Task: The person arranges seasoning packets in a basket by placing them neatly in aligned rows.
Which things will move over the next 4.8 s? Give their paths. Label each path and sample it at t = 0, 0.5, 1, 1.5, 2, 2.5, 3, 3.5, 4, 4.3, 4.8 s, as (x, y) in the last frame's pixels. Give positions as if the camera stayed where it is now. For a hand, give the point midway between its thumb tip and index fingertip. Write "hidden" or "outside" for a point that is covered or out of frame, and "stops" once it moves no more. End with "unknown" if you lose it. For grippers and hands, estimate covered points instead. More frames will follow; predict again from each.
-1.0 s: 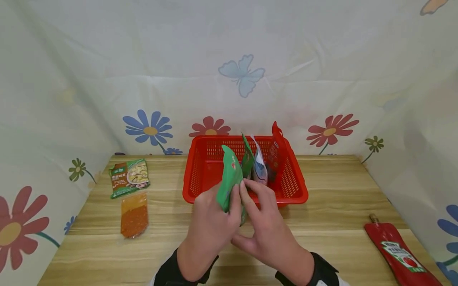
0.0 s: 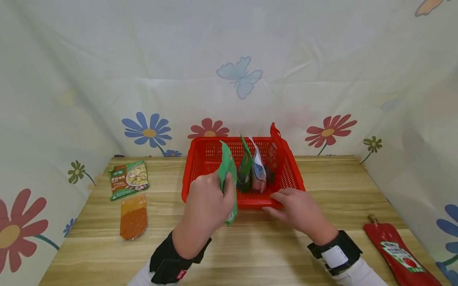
green seasoning pouch: (229, 180) (227, 173) (226, 166) (225, 162) (226, 163) (226, 164) (227, 166) stops
left hand: (233, 186) (233, 173) (234, 157) (232, 148) (233, 151) (233, 153) (235, 155) (237, 160) (238, 166) (241, 170) (227, 184)

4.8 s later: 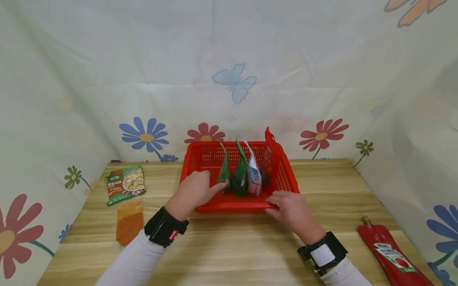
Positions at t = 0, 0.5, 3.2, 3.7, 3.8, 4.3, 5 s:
red Heinz ketchup pouch: (393, 257) (393, 257) hidden hidden hidden (374, 242) (315, 217)
left hand: (223, 187) (219, 207) (214, 207) (214, 207) (214, 207) (215, 206) (246, 212)

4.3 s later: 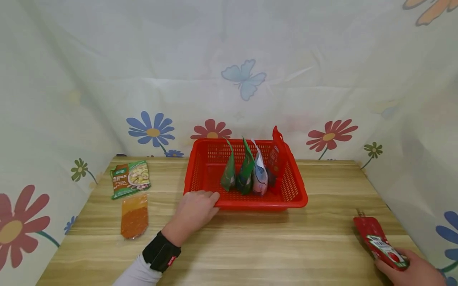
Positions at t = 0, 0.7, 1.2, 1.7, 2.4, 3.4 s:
red Heinz ketchup pouch: (381, 245) (323, 219) (293, 219) (281, 223) (279, 225) (266, 233)
left hand: (220, 204) (252, 211) (279, 216) (277, 204) (279, 202) (277, 211)
right hand: (387, 259) (322, 220) (293, 218) (282, 223) (277, 223) (260, 235)

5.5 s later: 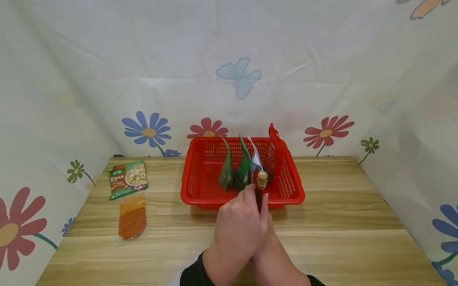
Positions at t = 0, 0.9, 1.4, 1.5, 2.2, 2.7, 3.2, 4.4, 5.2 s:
red Heinz ketchup pouch: (260, 200) (229, 211) (223, 198) (220, 194) (212, 166) (211, 163) (211, 166) stops
left hand: (264, 192) (238, 189) (229, 175) (227, 170) (219, 144) (218, 145) (219, 145) (220, 154) (219, 157)

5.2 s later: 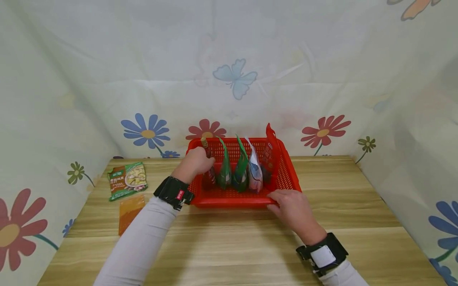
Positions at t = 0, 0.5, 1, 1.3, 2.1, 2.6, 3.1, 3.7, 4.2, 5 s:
green and brown Knorr seasoning packet: (127, 180) (127, 180) (127, 180) (127, 180) (127, 180) (130, 179) (131, 180) (130, 180) (130, 175) (143, 159)
left hand: (217, 158) (210, 163) (176, 147) (161, 153) (125, 173) (129, 179) (128, 181) (128, 181) (131, 176) (146, 160)

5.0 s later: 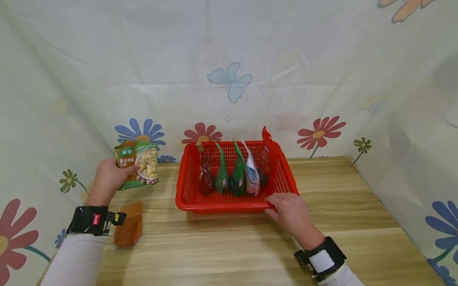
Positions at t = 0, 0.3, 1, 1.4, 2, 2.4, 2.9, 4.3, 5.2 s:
green and brown Knorr seasoning packet: (137, 164) (141, 164) (178, 188) (215, 209) (227, 217) (237, 204) (236, 196) (206, 212) (179, 172)
left hand: (141, 165) (145, 165) (183, 185) (218, 201) (230, 208) (220, 199) (237, 195) (214, 200) (184, 160)
right hand: (265, 204) (265, 204) (260, 204) (243, 212) (231, 222) (239, 212) (236, 211) (260, 206) (263, 204)

